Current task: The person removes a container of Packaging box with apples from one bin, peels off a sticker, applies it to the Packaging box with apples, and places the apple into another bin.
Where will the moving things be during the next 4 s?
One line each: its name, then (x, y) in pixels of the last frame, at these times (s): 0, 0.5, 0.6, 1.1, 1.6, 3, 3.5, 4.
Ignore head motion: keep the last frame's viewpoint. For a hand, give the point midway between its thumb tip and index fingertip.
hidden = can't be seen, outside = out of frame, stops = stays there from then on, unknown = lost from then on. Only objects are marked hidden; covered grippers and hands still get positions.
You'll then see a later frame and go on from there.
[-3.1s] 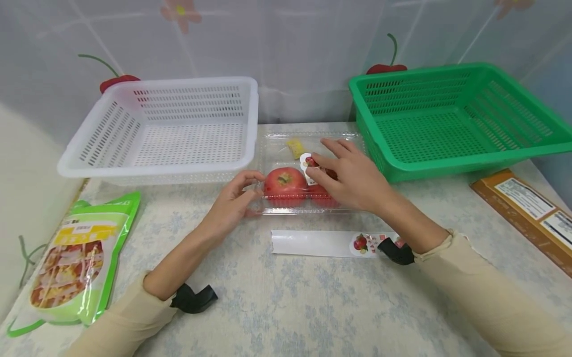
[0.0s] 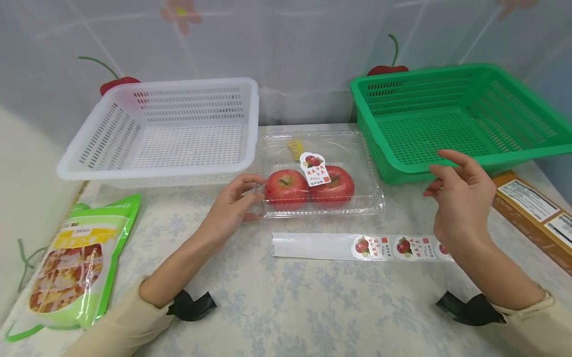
clear plastic box with two red apples: (319, 178) (319, 178) (319, 178) (322, 179) (320, 189) (353, 170) (417, 86) (450, 99)
left hand: (265, 189) (269, 187) (269, 187) (272, 180) (267, 193) (273, 172) (337, 99) (409, 99)
right hand: (439, 154) (483, 140) stops

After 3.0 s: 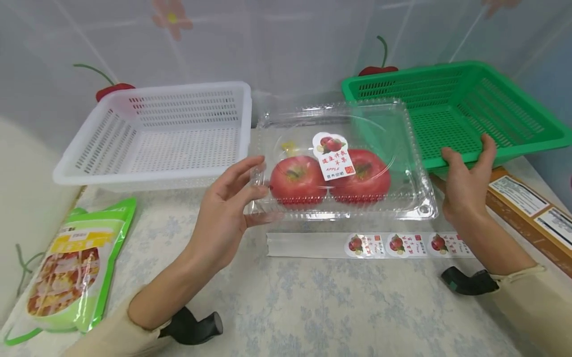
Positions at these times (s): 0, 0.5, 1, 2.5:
clear plastic box with two red apples: (340, 167) (400, 85) (436, 97) (436, 125)
left hand: (266, 172) (325, 99) (396, 99) (414, 107)

